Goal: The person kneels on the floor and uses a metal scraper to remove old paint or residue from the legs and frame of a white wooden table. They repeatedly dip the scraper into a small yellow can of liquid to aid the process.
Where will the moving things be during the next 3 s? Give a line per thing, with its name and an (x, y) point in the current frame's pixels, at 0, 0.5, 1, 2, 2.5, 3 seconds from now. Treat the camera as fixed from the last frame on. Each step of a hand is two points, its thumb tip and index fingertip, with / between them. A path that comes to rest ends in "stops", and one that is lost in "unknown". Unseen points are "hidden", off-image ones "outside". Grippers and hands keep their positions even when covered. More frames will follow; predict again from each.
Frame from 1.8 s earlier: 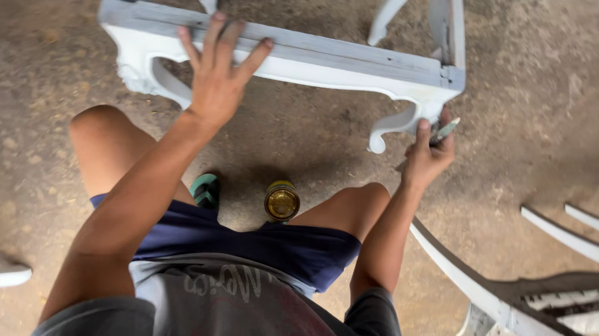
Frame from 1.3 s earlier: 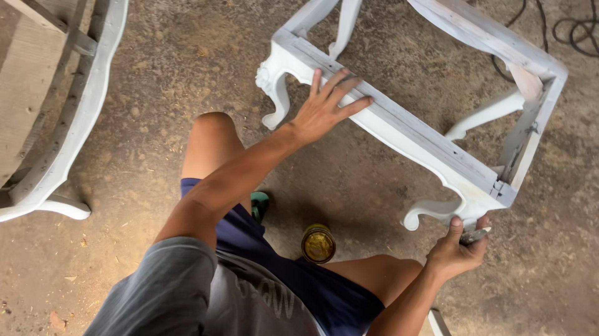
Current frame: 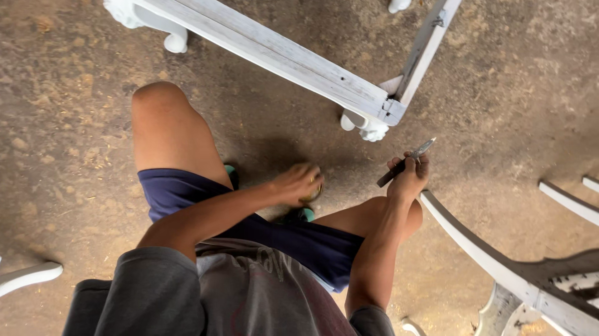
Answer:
metal scraper knife: (407, 162) (392, 186) (358, 164) (338, 155) (341, 156) (310, 151)
small yellow can: (310, 188) (296, 126) (304, 128) (303, 132) stops
round gold can lid: (310, 188) (296, 126) (303, 126) (303, 130) (303, 107) (284, 100)
left hand: (299, 204)/(324, 173) (301, 146)/(306, 104) (311, 144)/(317, 97) (307, 151)/(320, 114) (318, 127)/(307, 74) (305, 109)/(280, 69)
right hand: (411, 155)/(418, 147) (388, 187)/(392, 179) (355, 172)/(362, 159) (339, 163)/(339, 149) (342, 160)/(343, 144) (311, 157)/(307, 142)

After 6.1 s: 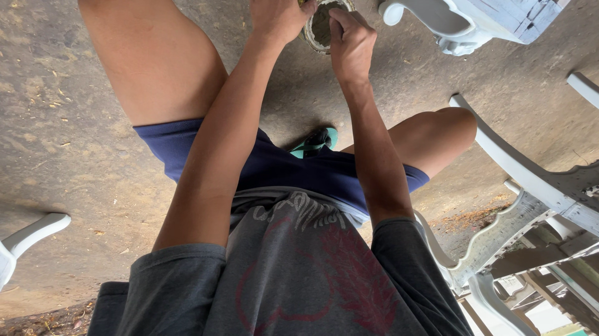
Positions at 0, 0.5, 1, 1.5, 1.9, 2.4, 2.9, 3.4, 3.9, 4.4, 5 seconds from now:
white wooden table frame: (487, 19) (487, 19) (487, 19) (487, 19) (487, 19) (487, 19) outside hidden hidden hidden hidden
metal scraper knife: (335, 19) (338, 17) (388, 61) (425, 45) (405, 63) (389, 41) (425, 63) (419, 63) outside outside outside
small yellow can: (325, 28) (325, 28) (325, 28) (333, 16) (328, 19) (263, 36) (255, 44) stops
round gold can lid: hidden hidden outside (336, 19) (334, 23) (267, 43) (256, 49) stops
right hand: (330, 0)/outside outside (415, 70)/(414, 62) (431, 73)/(440, 54) (402, 87)/(397, 76) (374, 66)/(361, 54) (395, 70)/(396, 53) (386, 65)/(390, 53) (559, 107)/(570, 94) outside outside

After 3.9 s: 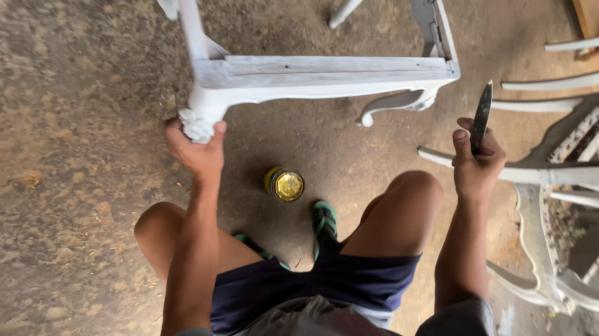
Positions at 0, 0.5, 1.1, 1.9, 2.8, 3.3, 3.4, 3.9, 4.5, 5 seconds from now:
white wooden table frame: (332, 77) (391, 2) outside outside outside outside outside outside outside outside
metal scraper knife: (481, 119) (397, 38) (353, 41) (263, 54) (245, 56) (248, 55) (246, 54) (247, 56) (249, 57) (244, 53)
left hand: (226, 120)/(184, 114) (251, 97)/(208, 106) (222, 57)/(158, 56) (226, 59)/(176, 42) (235, 71)/(180, 47) (234, 75)/(178, 50) (234, 75)/(178, 50) (236, 78)/(181, 52) stops
right hand: (460, 131)/(461, 124) (388, 51)/(406, 20) (360, 49)/(345, 53) (262, 59)/(257, 42) (236, 55)/(233, 36) (244, 56)/(242, 36) stops

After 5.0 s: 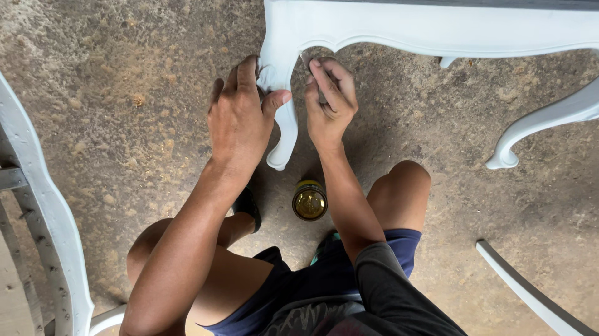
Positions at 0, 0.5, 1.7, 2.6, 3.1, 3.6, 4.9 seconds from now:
white wooden table frame: (435, 26) (440, 23) (443, 17) (443, 14) (438, 15) (440, 8) (444, 49)
metal scraper knife: (314, 77) (317, 79) (317, 74) (360, 70) (375, 61) (376, 51) (457, 111)
left hand: (291, 99)/(254, 61) (291, 96)/(253, 60) (294, 90)/(254, 54) (305, 84)/(263, 53) (310, 78)/(269, 49) (313, 79)/(272, 48) (275, 99)/(247, 77)
right hand: (313, 82)/(314, 63) (318, 83)/(315, 62) (320, 78)/(315, 54) (352, 75)/(334, 54) (366, 60)/(340, 46) (373, 58)/(346, 40) (464, 108)/(468, 97)

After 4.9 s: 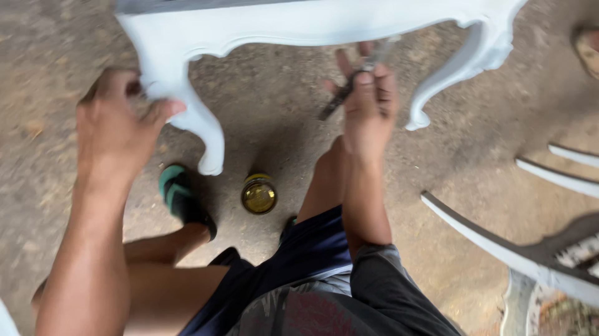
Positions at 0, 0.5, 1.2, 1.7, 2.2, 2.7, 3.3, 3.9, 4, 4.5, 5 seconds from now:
white wooden table frame: (328, 21) (340, 63) (326, 59) outside outside outside (299, 64) (251, 77) (253, 72) (324, 54) (287, 53)
metal scraper knife: (356, 79) (366, 121) (371, 99) outside outside (391, 28) (405, 22) (354, 11) (353, 5) (369, 103) (391, 184)
right hand: (361, 75)/(361, 64) (379, 111)/(379, 106) (380, 97)/(378, 92) outside outside (359, 31)/(398, 10) (391, 33)/(408, 15) (346, 12)/outside (339, 12)/outside (351, 104)/(364, 86) (371, 177)/(379, 176)

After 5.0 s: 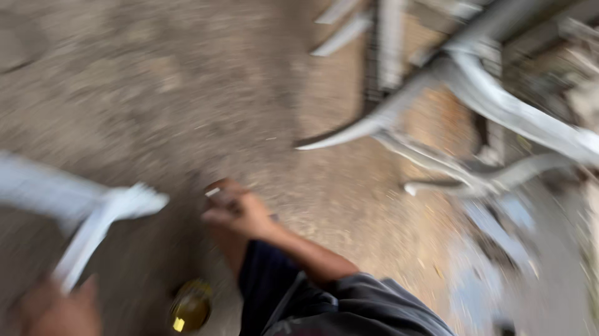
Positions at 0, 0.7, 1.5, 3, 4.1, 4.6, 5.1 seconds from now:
white wooden table frame: (12, 248) outside outside outside outside outside outside
metal scraper knife: (229, 203) (212, 206) (47, 149) outside outside outside outside
right hand: (208, 219)/(216, 208) (190, 224)/(186, 204) (30, 168)/(18, 139) outside outside outside outside

